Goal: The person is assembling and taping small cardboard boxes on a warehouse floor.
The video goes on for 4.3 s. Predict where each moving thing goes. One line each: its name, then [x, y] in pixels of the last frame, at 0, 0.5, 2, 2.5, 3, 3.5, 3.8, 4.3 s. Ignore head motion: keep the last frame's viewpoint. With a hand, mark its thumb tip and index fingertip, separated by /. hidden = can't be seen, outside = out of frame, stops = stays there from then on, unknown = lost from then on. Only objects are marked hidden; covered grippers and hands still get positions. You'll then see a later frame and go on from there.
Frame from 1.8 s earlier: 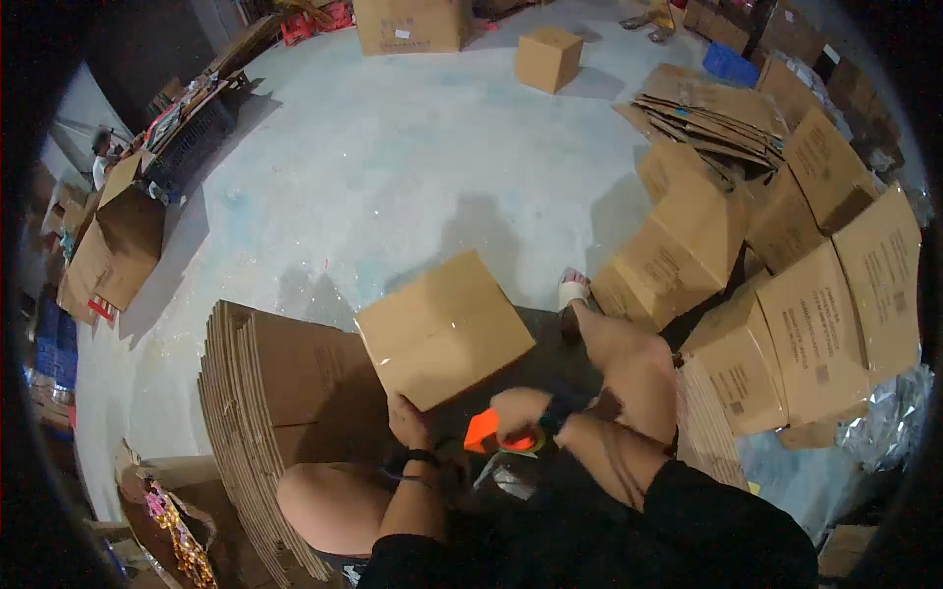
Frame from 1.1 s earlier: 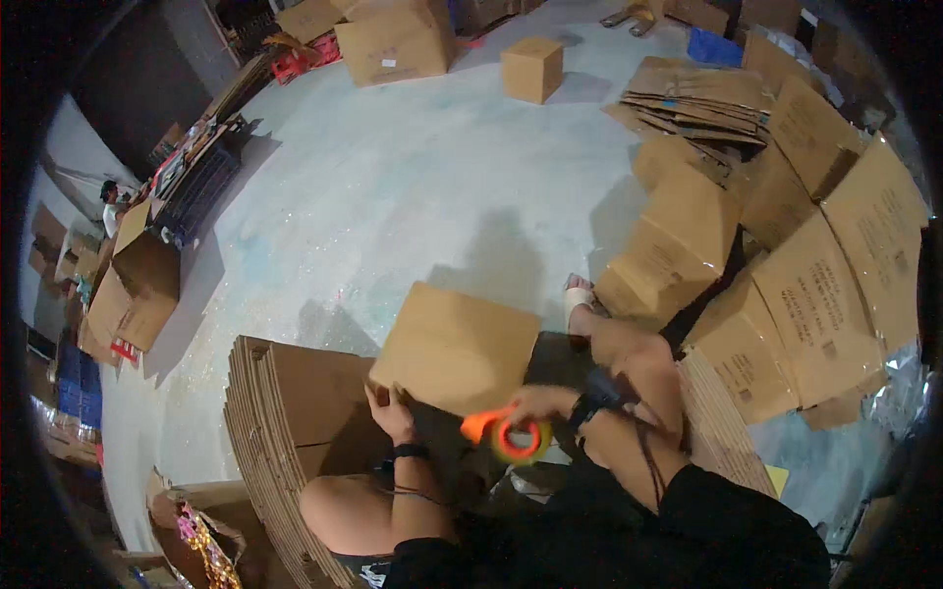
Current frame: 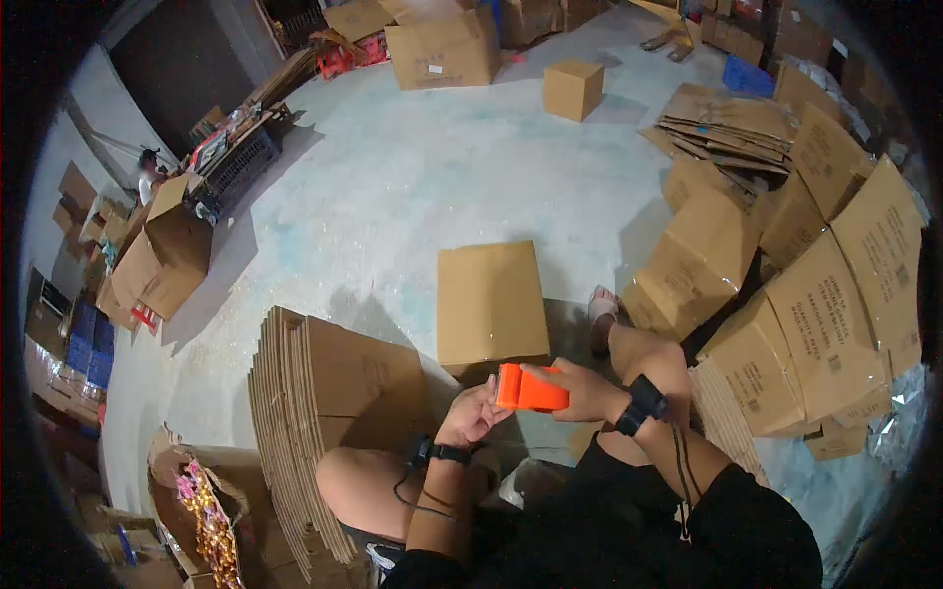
orange tape dispenser: [530, 389] [566, 354] [506, 428] [540, 422] [559, 411] [532, 414] [536, 409] [545, 412]
small taped cardboard box: [492, 306] [492, 306] [474, 327] [485, 318] [620, 126] [628, 115] stops
left hand: [491, 377]/[509, 381] [419, 368]/[432, 370] [418, 337]/[395, 346] [444, 396]/[458, 394] [516, 260]/[510, 243] [293, 452]/[288, 445] [334, 466]/[319, 453] [361, 479]/[337, 461]
right hand: [552, 415]/[526, 365] [595, 369]/[560, 342] [513, 428]/[513, 418] [546, 418]/[548, 408] [571, 404]/[576, 396] [533, 420]/[537, 412] [545, 417]/[550, 410] [548, 417]/[553, 405]

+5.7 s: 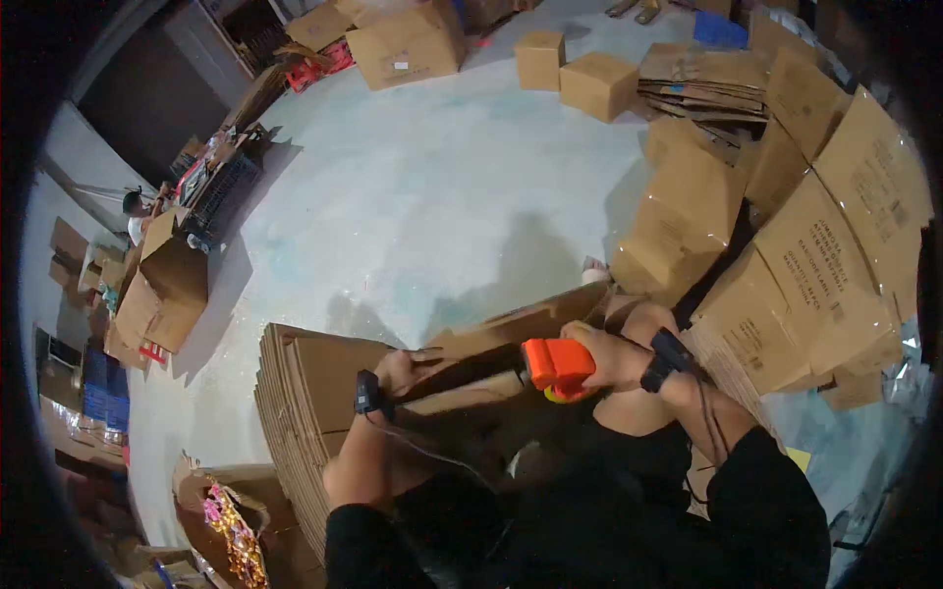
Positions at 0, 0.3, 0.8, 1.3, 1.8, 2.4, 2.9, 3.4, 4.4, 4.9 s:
orange tape dispenser: [558, 367] [603, 386] [531, 230] [482, 345] [495, 360] [458, 293] [509, 361] [468, 343] [464, 342] [460, 348]
folding cardboard box: [486, 368] [476, 359] [449, 321] [432, 333] [449, 333] [462, 348] [471, 348] [485, 356] [476, 348] [476, 348]
left hand: [430, 359]/[435, 356] [402, 368]/[404, 351] [393, 358]/[376, 343] [433, 359]/[423, 360] [456, 436]/[466, 400] [453, 377]/[397, 384] [416, 340]/[406, 350] [421, 347]/[421, 365] [437, 346]/[449, 349] [416, 369]/[415, 380]
right hand: [575, 382]/[565, 343] [621, 396]/[608, 369] [542, 236]/[533, 235] [499, 342]/[498, 347] [501, 354]/[499, 360] [467, 291]/[468, 277] [519, 359]/[515, 344] [492, 360]/[459, 325] [492, 363]/[457, 336] [478, 356]/[455, 350]

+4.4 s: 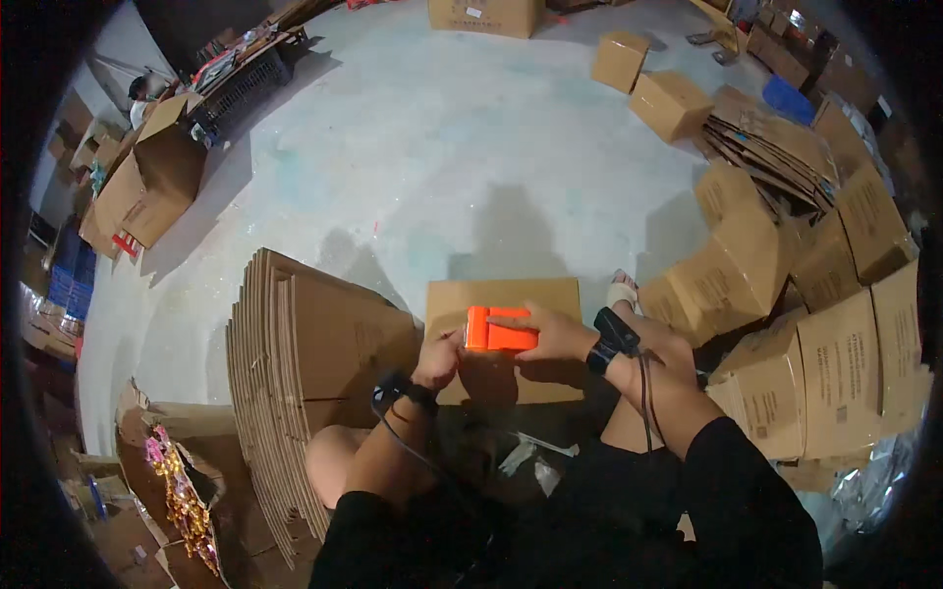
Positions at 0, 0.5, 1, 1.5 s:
orange tape dispenser: [500, 330] [486, 332] [493, 334] [475, 339]
left hand: [461, 323]/[474, 330] [419, 336]/[414, 347] [389, 336]/[386, 347] [419, 332]/[422, 343]
right hand: [522, 361]/[494, 321] [504, 347]/[479, 332] [509, 348]/[481, 332] [494, 352]/[466, 336]

